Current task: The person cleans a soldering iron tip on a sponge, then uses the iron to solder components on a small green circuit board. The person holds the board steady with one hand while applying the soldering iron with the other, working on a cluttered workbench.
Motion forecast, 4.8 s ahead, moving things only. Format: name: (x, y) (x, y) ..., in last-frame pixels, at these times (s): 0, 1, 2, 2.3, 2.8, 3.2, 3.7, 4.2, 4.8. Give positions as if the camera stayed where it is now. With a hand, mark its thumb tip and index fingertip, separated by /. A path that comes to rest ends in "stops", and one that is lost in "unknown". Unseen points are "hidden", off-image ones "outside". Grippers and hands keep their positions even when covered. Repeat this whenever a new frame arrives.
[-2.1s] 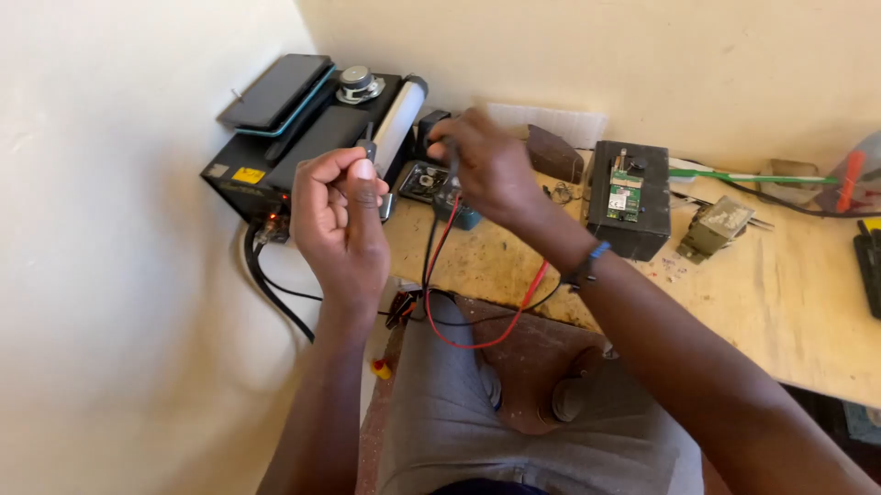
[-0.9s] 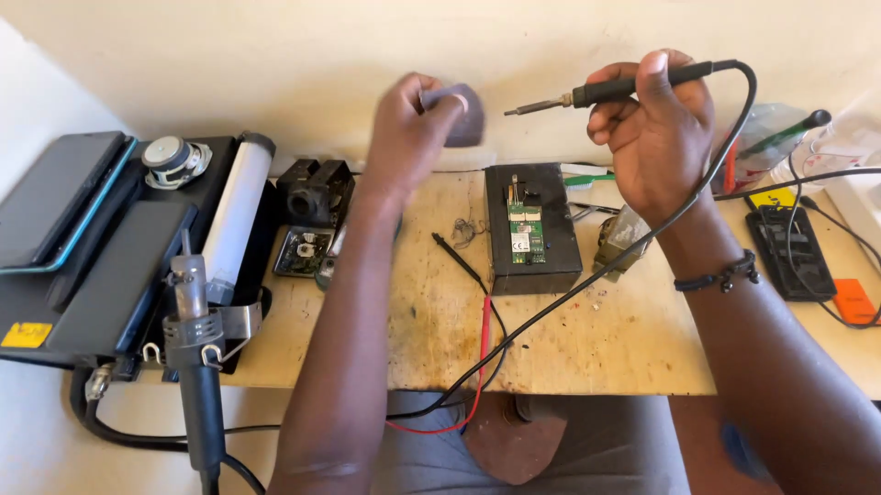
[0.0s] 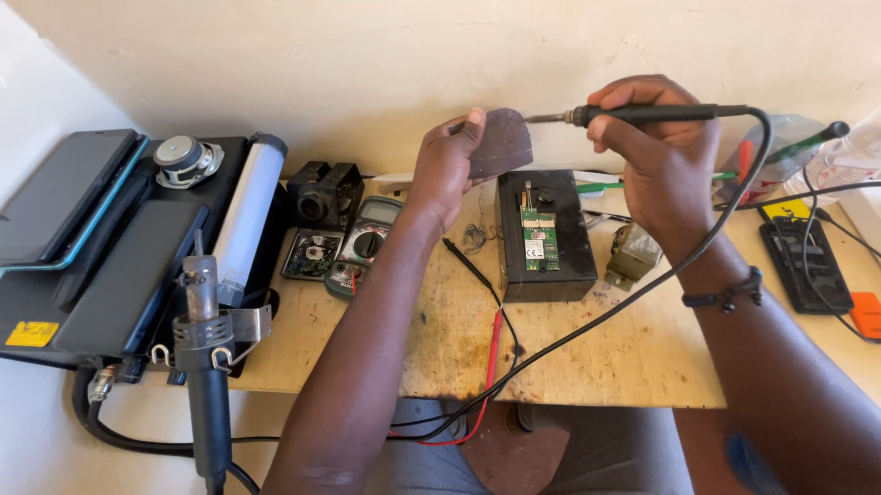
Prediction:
black soldering iron: (619, 114) (603, 144) (616, 121) (606, 130) (628, 119) (638, 133) (631, 143) (630, 139) (612, 123)
brown sandpaper piece with teal backing: (498, 143) (498, 142) (503, 158) (505, 165) (502, 160) (506, 159) (496, 154) stops
left hand: (479, 108)/(499, 121) (477, 110)/(491, 110) (490, 128)/(500, 138) (495, 135)/(509, 137) (488, 137)/(503, 128) (488, 158)/(515, 128) (474, 157)/(496, 121) (474, 153)/(497, 118) (469, 151)/(497, 118)
right hand: (588, 126)/(604, 109) (562, 162)/(573, 149) (638, 110)/(635, 110) (619, 124)/(624, 115) (601, 140)/(628, 122) (593, 145)/(616, 141) (592, 158)/(610, 155) (587, 148)/(601, 156) (637, 126)/(642, 113)

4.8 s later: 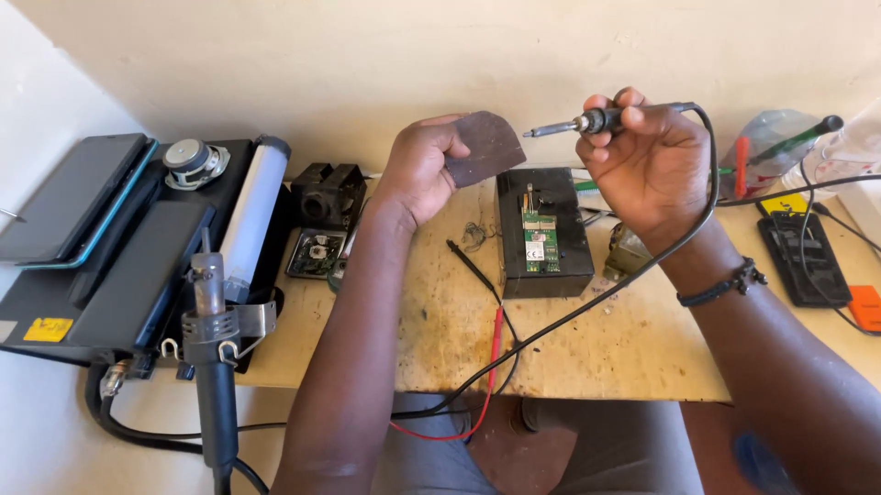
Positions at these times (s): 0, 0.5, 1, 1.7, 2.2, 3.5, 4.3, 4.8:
black soldering iron: (603, 121) (612, 128) (633, 112) (633, 112) (630, 113) (634, 107) (641, 115) (629, 169)
brown sandpaper piece with teal backing: (485, 148) (477, 156) (438, 217) (450, 203) stops
white paper sheet: hidden hidden (466, 170) (466, 170) (385, 118) (337, 150) stops
coil of solder wire: (476, 235) (476, 235) (476, 235) (476, 235) (476, 235) hidden (506, 202) (497, 208)
left hand: (465, 151)/(492, 120) (454, 155)/(487, 120) (431, 200)/(442, 177) (427, 168)/(439, 143) (328, 112)/(337, 96) (477, 176)/(468, 183) (537, 226)/(540, 217) (521, 193)/(538, 189)
right hand: (627, 124)/(631, 111) (607, 143)/(621, 127) (633, 117)/(650, 105) (636, 116)/(652, 104) (633, 115)/(648, 105) (655, 85)/(665, 97) (670, 101)/(665, 112) (650, 155)/(644, 135)

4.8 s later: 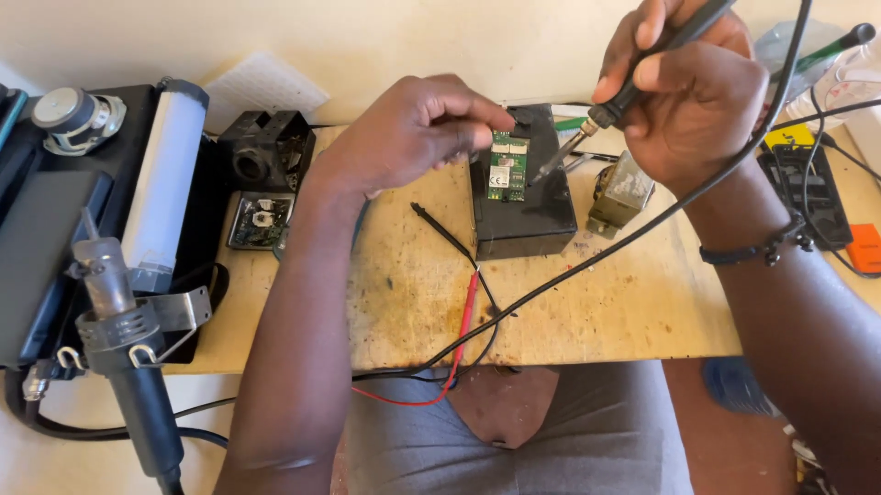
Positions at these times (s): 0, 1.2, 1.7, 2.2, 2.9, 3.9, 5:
black soldering iron: (622, 99) (617, 124) (635, 55) (561, 80) (541, 100) (563, 64) outside
coil of solder wire: (461, 155) (451, 225) (445, 164) (459, 162) (463, 164) (455, 162) (449, 146)
left hand: (489, 136)/(510, 129) (478, 220)/(485, 218) (484, 128)/(478, 131) (507, 132)/(503, 139) (491, 147)/(487, 144) (492, 133)/(472, 136) (492, 143)/(476, 141)
right hand: (649, 79)/(643, 51) (627, 112)/(631, 85) (592, 91)/(654, 55) (526, 126)/(528, 100) (535, 131)/(511, 105) (532, 126)/(533, 81) outside/(699, 39)

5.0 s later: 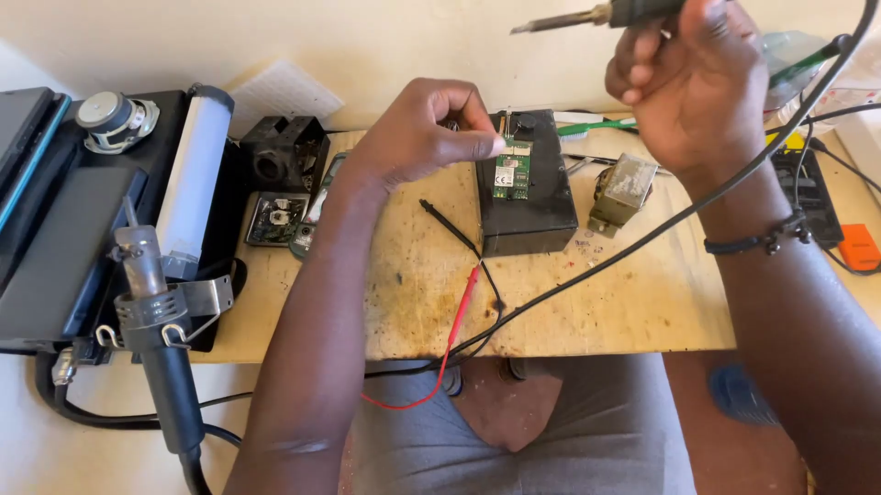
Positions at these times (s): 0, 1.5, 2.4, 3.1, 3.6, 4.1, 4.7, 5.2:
black soldering iron: (636, 8) (605, 121) (633, 73) (546, 96) (540, 112) (540, 112) (552, 111) (534, 132)
coil of solder wire: (461, 148) (481, 202) (480, 201) (413, 139) (399, 163) (441, 239) (405, 193) (409, 192)
left hand: (501, 146)/(486, 144) (509, 189)/(475, 186) (505, 192)/(470, 190) (442, 110)/(430, 123) (446, 140)/(429, 153) (483, 239)/(466, 236) (441, 174)/(434, 182) (458, 181)/(445, 187)
right hand: (695, 1)/(690, 50) (591, 75)/(606, 107) (680, 27)/(647, 48) (538, 161)/(526, 122) (529, 183)/(513, 137) (528, 158)/(511, 125) (558, 204)/(528, 138) (532, 187)/(512, 154)

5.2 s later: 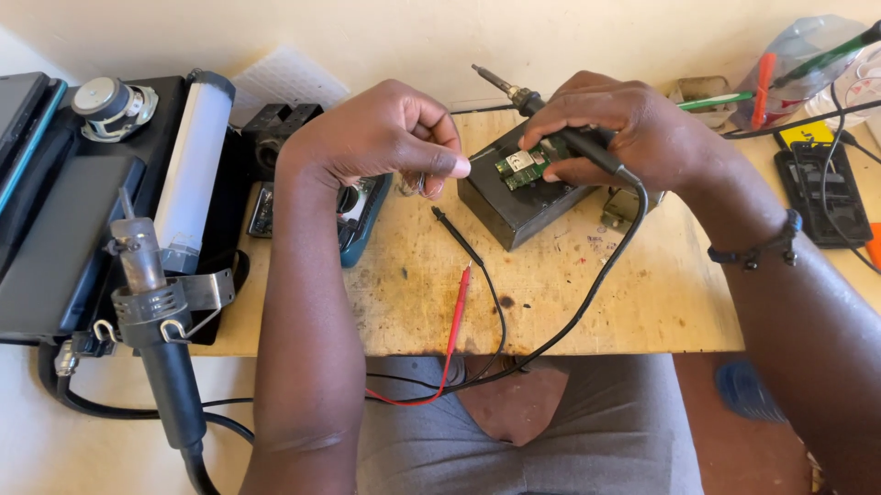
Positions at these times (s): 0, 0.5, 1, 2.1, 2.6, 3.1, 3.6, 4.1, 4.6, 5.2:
black soldering iron: (549, 120) (553, 95) (550, 96) (596, 57) (627, 105) (643, 69) (625, 45) (624, 58) (649, 86) (636, 121)
coil of solder wire: (416, 183) (455, 151) (456, 128) (476, 177) (482, 177) (483, 179) (467, 196) stops
small green circuit board: (530, 164) (522, 160) (522, 160) (528, 140) (532, 137) stops
left hand: (468, 172)/(454, 179) (497, 142)/(478, 153) (498, 145)/(501, 134) (477, 186)/(470, 181) (485, 179)/(476, 181) (480, 182)/(478, 184) (484, 187)/(478, 188) stops
right hand: (546, 179)/(525, 143) (520, 148)/(525, 121) (519, 134)/(524, 123) (597, 73)/(572, 33) (670, 46)/(606, 96) (674, 41)/(640, 59) (649, 49)/(647, 33) (626, 19)/(635, 43) (598, 102)/(649, 52) (584, 139)/(623, 107)

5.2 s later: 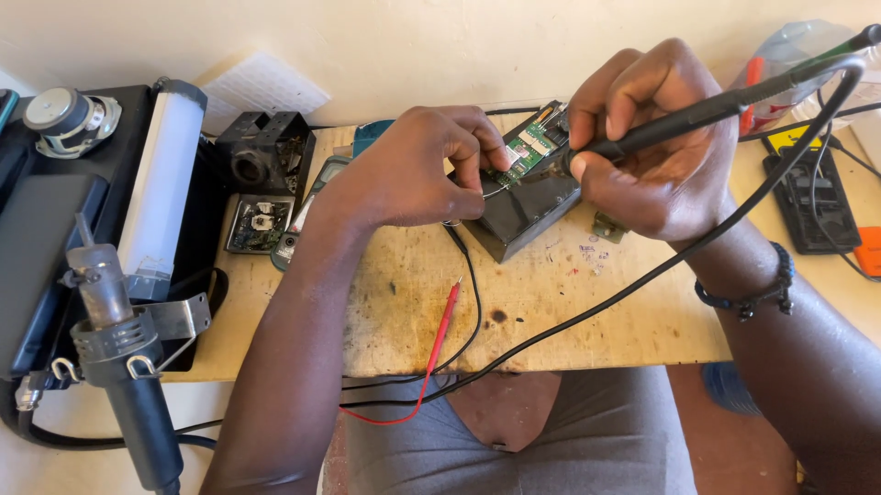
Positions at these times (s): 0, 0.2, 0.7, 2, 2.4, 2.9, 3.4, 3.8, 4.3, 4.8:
coil of solder wire: (457, 219) (457, 219) (455, 219) (454, 216) (472, 195) stops
right hand: (578, 156)/(619, 124) (574, 159)/(618, 127) (573, 160)/(613, 129) (572, 163)/(612, 132) (573, 160)/(616, 129) (569, 164)/(608, 133) stops

